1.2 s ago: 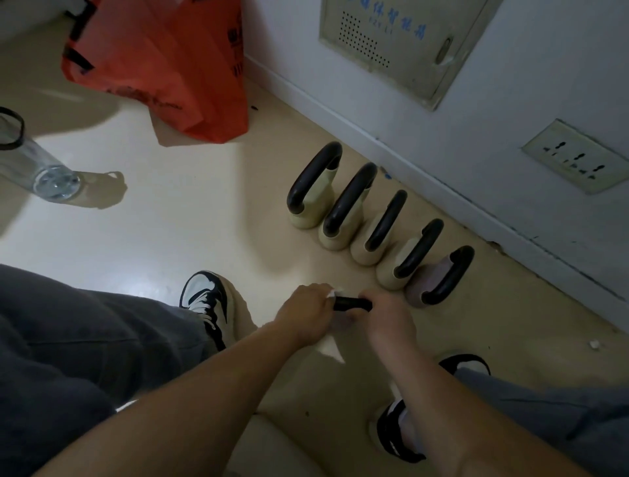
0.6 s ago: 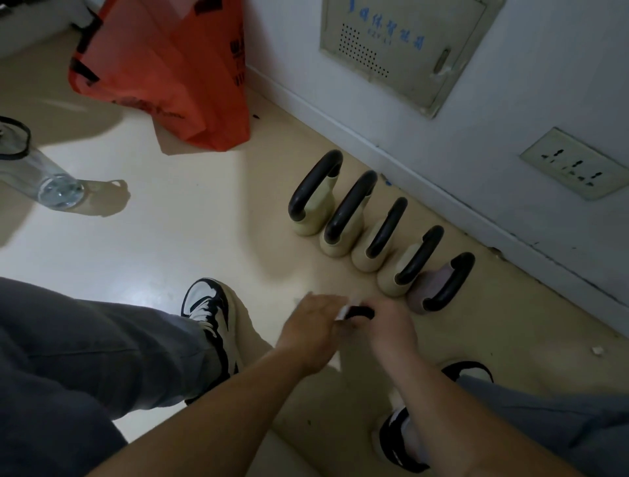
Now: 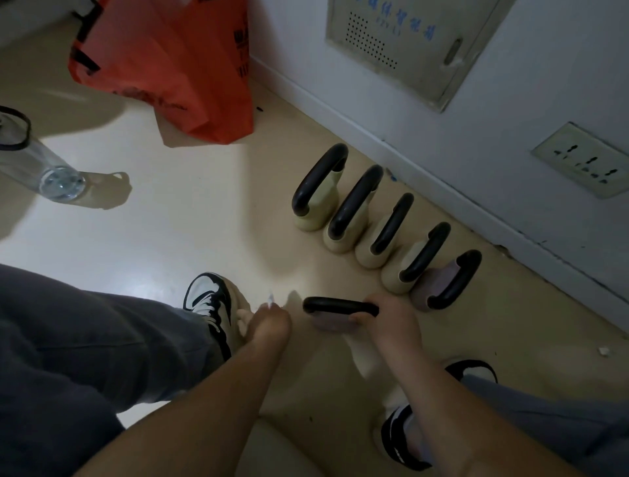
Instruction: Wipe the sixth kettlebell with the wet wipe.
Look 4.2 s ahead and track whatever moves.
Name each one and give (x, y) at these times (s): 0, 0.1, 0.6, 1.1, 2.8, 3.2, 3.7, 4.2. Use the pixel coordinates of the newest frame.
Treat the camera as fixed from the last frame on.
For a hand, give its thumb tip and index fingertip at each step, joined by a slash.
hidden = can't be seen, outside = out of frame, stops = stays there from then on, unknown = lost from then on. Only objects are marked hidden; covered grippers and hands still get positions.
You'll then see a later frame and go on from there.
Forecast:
purple kettlebell with black handle: (339, 313) (339, 313) (341, 313) (349, 311) (384, 335) (383, 346) (380, 334) (368, 334)
white wet wipe: (270, 301) (273, 293) (287, 291) (301, 279) (383, 300) (390, 281) hidden hidden
left hand: (271, 307)/(269, 313) (269, 305)/(273, 310) (297, 300)/(305, 303) (328, 285)/(329, 281) (376, 335)/(387, 295) (415, 306)/(387, 308) (380, 297)/(374, 284) (381, 292)/(375, 289)
right hand: (354, 314)/(359, 319) (355, 313)/(360, 318) (354, 314)/(359, 319) (347, 316)/(352, 330) (393, 286)/(378, 297) (398, 309)/(384, 314) (399, 308)/(381, 310) (402, 307)/(377, 308)

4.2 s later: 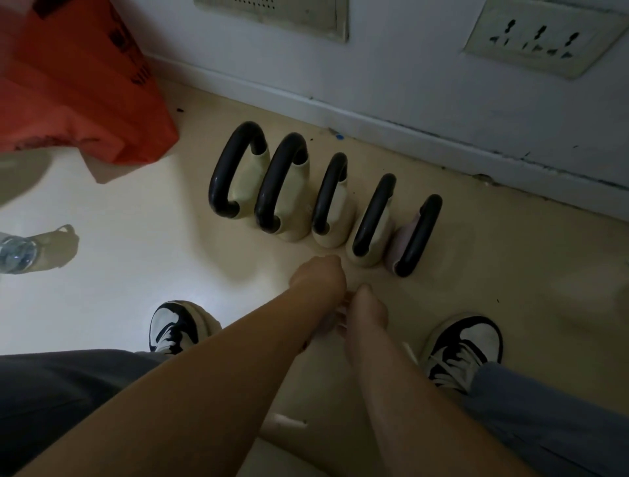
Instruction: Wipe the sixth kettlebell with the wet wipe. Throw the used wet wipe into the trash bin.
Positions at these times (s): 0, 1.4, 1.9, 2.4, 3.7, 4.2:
purple kettlebell with black handle: (332, 325) (310, 311) (349, 321) (392, 332) (512, 232) (512, 232)
white wet wipe: hidden (274, 298) (331, 300) (398, 303) (493, 269) hidden
left hand: (337, 274)/(333, 272) (272, 303)/(281, 315) unknown
right hand: (363, 285)/(338, 293) (345, 312)/(332, 324) (340, 304)/(326, 313) (419, 314)/(393, 314) (532, 274)/(524, 277) unknown

